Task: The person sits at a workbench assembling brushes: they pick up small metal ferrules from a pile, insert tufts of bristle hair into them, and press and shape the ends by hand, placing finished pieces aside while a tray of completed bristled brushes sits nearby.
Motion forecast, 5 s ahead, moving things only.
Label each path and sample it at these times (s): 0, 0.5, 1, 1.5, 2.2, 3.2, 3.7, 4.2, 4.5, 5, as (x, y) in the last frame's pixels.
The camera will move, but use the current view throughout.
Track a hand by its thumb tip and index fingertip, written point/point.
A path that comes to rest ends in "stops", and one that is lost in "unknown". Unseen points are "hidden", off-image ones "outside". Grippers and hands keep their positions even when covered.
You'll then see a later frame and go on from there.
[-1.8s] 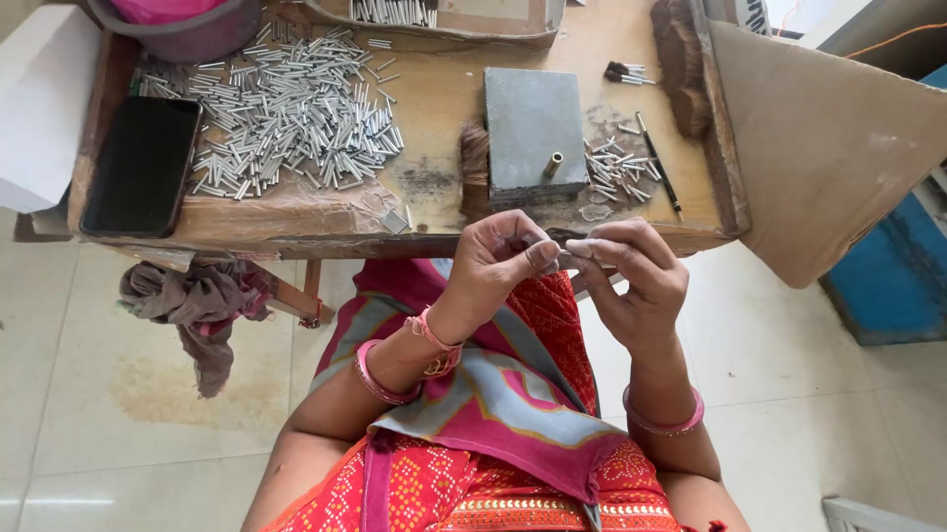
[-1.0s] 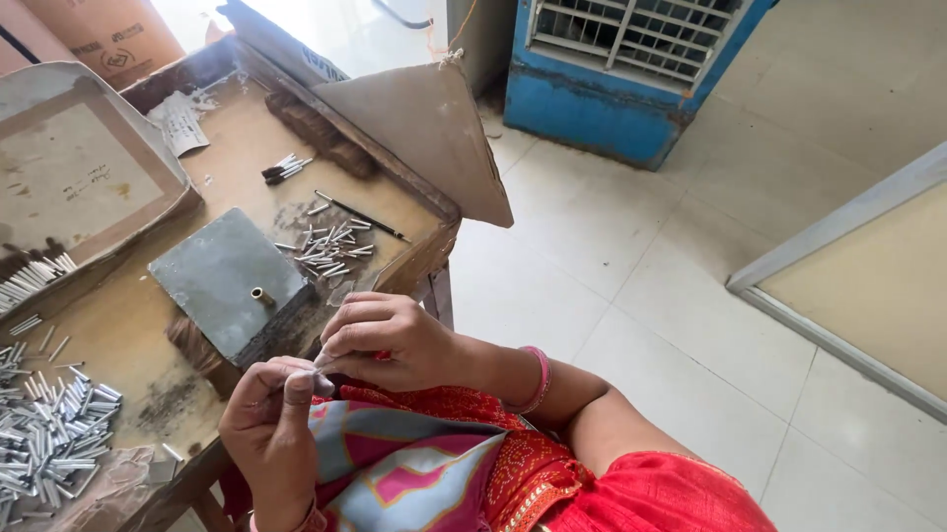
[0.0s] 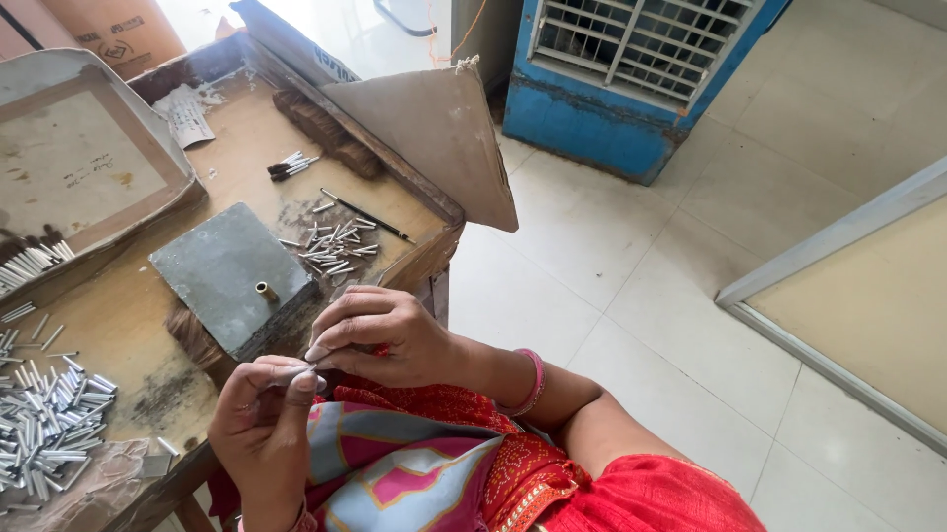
small silver metal ferrule: (311, 366) (319, 370) (314, 368) (308, 367) (299, 364) (298, 379) (275, 360) hidden hidden hidden
left hand: (307, 374)/(299, 374) (313, 374)/(311, 376) (315, 375)/(313, 377) (309, 373)/(307, 375) (297, 370)/(304, 376) (300, 385)/(297, 389) (276, 370)/(267, 375) (219, 376)/(155, 354) (176, 417)/(120, 372) (170, 420)/(145, 405)
right hand: (325, 366)/(320, 354) (331, 372)/(330, 360) (330, 364)/(319, 356) (321, 364)/(316, 352) (310, 370)/(301, 360) (323, 374)/(297, 367) (300, 346)/(288, 343) (261, 345)/(251, 341) (184, 404)/(165, 396) (189, 409)/(176, 401)

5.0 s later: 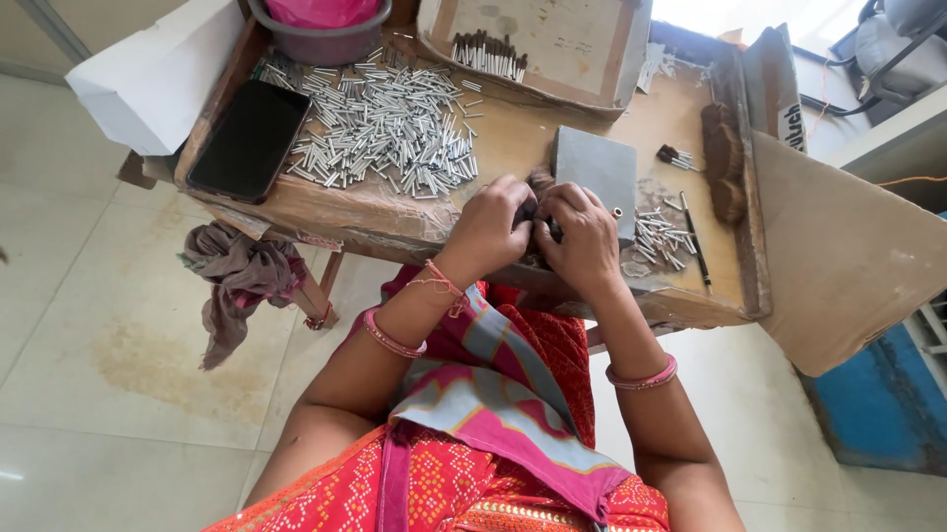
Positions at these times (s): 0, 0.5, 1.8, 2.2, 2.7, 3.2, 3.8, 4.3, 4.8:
small silver metal ferrule: hidden hidden hidden hidden hidden hidden (561, 259) (596, 283) (600, 294)
tuft of brown bristles: hidden (513, 205) (584, 284) (560, 250) (535, 238) (567, 260) (565, 272) (593, 287) (606, 288)
left hand: (527, 221)/(528, 199) (519, 218)/(521, 193) (573, 283)/(579, 277) (537, 245)/(541, 239) (525, 244)/(523, 239) (530, 247)/(535, 241) (544, 260)/(555, 251) (580, 288)/(596, 278) (584, 295)/(597, 290)
right hand: (539, 226)/(543, 215) (552, 257)/(555, 251) (588, 290)/(600, 281) (582, 258)/(586, 253) (544, 259)/(552, 230) (578, 264)/(582, 255) (576, 274)/(577, 273) (604, 287)/(599, 285) (618, 304)/(618, 297)

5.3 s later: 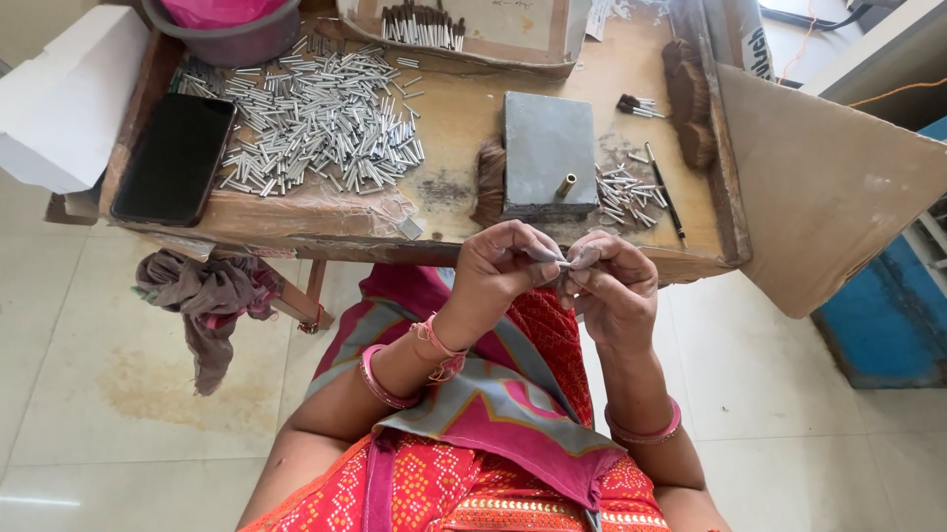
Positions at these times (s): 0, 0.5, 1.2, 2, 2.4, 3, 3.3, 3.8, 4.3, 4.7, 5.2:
small silver metal ferrule: (564, 265) (570, 257) (576, 264) (584, 273) (580, 277) (563, 255) (651, 231) hidden hidden hidden hidden
left hand: (553, 270)/(544, 261) (553, 264)/(540, 258) (558, 261)/(553, 262) (572, 274)/(564, 278) (576, 280)/(563, 274) (557, 259)/(548, 261) (476, 178)/(469, 187) (487, 162)/(478, 151) (502, 116)/(498, 112) (466, 116)/(493, 118) (477, 159)/(473, 150)
right hand: (587, 267)/(583, 262) (574, 267)/(578, 261) (586, 274)/(593, 250) (593, 276)/(601, 262) (590, 278)/(596, 266) (578, 260)/(582, 251) (667, 230)/(664, 233) (565, 229)/(565, 227) (509, 216)/(515, 207) (487, 197)/(484, 187) (493, 193)/(489, 176)

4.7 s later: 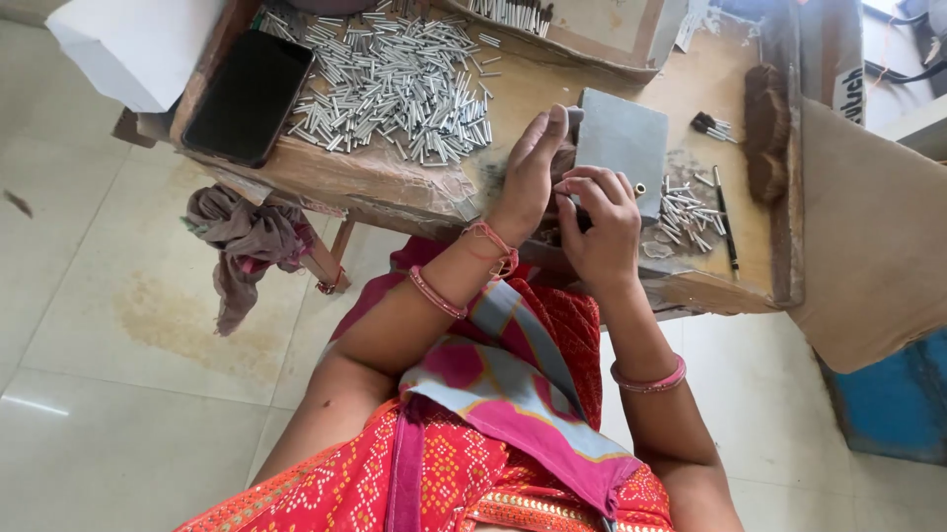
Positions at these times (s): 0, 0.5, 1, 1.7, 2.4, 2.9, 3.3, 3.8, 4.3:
small silver metal ferrule: hidden hidden hidden hidden hidden (588, 220) (642, 258) (635, 284) (637, 282)
tuft of brown bristles: hidden hidden (555, 187) (615, 235) (600, 246) (597, 243) (633, 258) (638, 287) (646, 284)
left hand: (554, 112)/(578, 118) (559, 158)/(557, 148) (555, 195)/(555, 182) (604, 234)/(607, 230) (475, 165)/(491, 148) (567, 225)/(582, 217) (619, 263)/(633, 250) (624, 288)/(643, 278) (627, 285)/(620, 275)
right hand: (560, 199)/(560, 188) (565, 195)/(564, 178) (572, 197)/(576, 185) (616, 252)/(605, 236) (606, 242)/(607, 239) (600, 243)/(606, 240) (644, 260)/(631, 258) (645, 295)/(643, 274) (661, 292)/(662, 284)

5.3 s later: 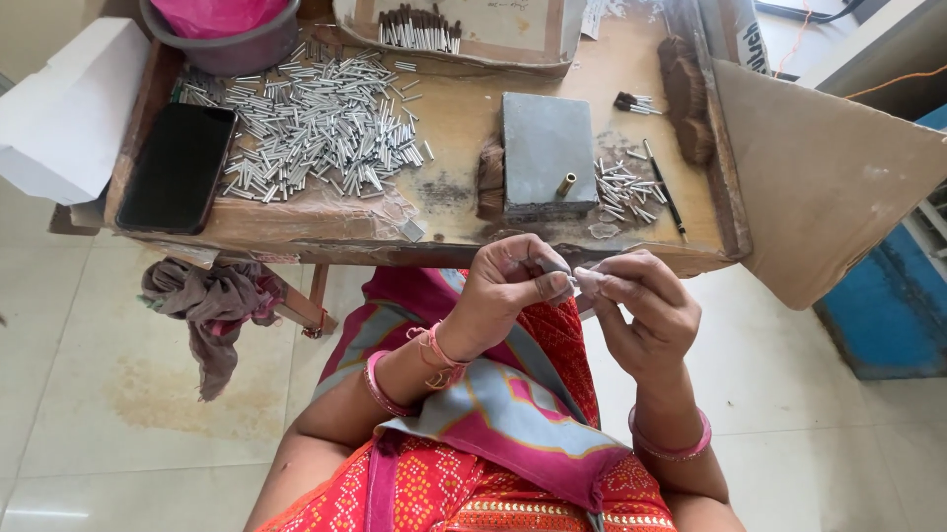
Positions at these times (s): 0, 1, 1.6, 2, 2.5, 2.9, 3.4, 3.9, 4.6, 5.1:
small silver metal ferrule: (573, 281) (583, 284) (620, 185) hidden hidden hidden hidden hidden hidden hidden
tuft of brown bristles: hidden hidden hidden hidden hidden hidden hidden (480, 168) (531, 228) (533, 237)
left hand: (561, 275)/(557, 273) (570, 286)/(565, 287) (509, 205)/(497, 185) (498, 178)/(498, 170) (485, 154)/(479, 137) (493, 101)/(494, 107) (472, 127)/(470, 130) (482, 174)/(479, 166) (519, 224)/(526, 218) (518, 237)/(523, 229)
right hand: (586, 286)/(592, 272) (588, 286)/(600, 275) (618, 203)/(619, 199) (629, 202)/(635, 188) (552, 184)/(550, 166) (536, 176)/(530, 165) (485, 190)/(485, 180) (494, 172)/(494, 164) (539, 256)/(535, 254) (543, 239)/(547, 231)

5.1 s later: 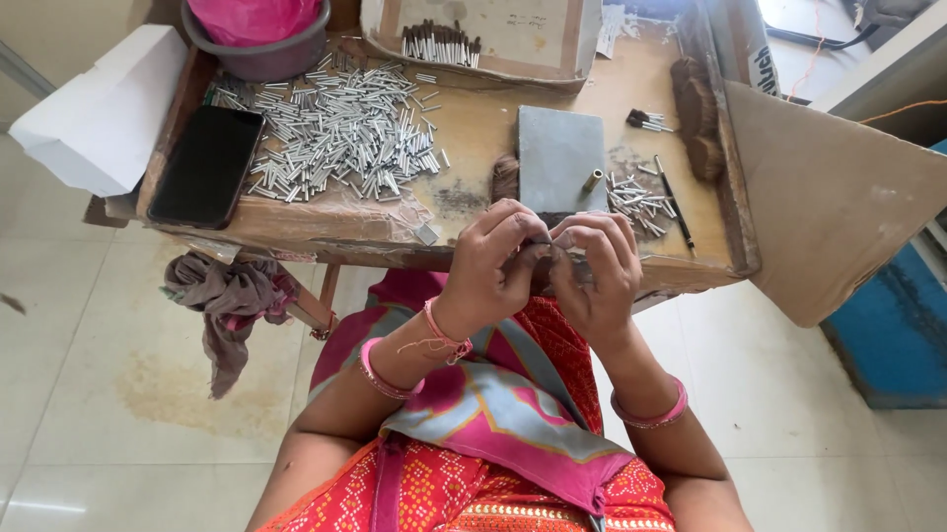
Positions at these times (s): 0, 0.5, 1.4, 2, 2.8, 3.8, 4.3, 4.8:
small silver metal ferrule: hidden hidden hidden hidden (579, 236) (576, 260) (582, 271) (589, 272)
tuft of brown bristles: (549, 244) (490, 200) (558, 230) (558, 234) (580, 241) (583, 262) hidden hidden
left hand: (534, 243)/(540, 235) (474, 198)/(467, 198) (488, 223)/(497, 205) (437, 165)/(445, 163) (565, 244)/(569, 231) (565, 265)/(556, 258) (574, 274)/(561, 268) (572, 270)/(566, 265)
right hand: (559, 246)/(564, 238) (510, 234)/(511, 215) (572, 227)/(569, 224) (569, 230)/(568, 226) (593, 239)/(586, 239) (606, 269)/(603, 261) (598, 278)/(596, 269) (585, 283)/(602, 243)

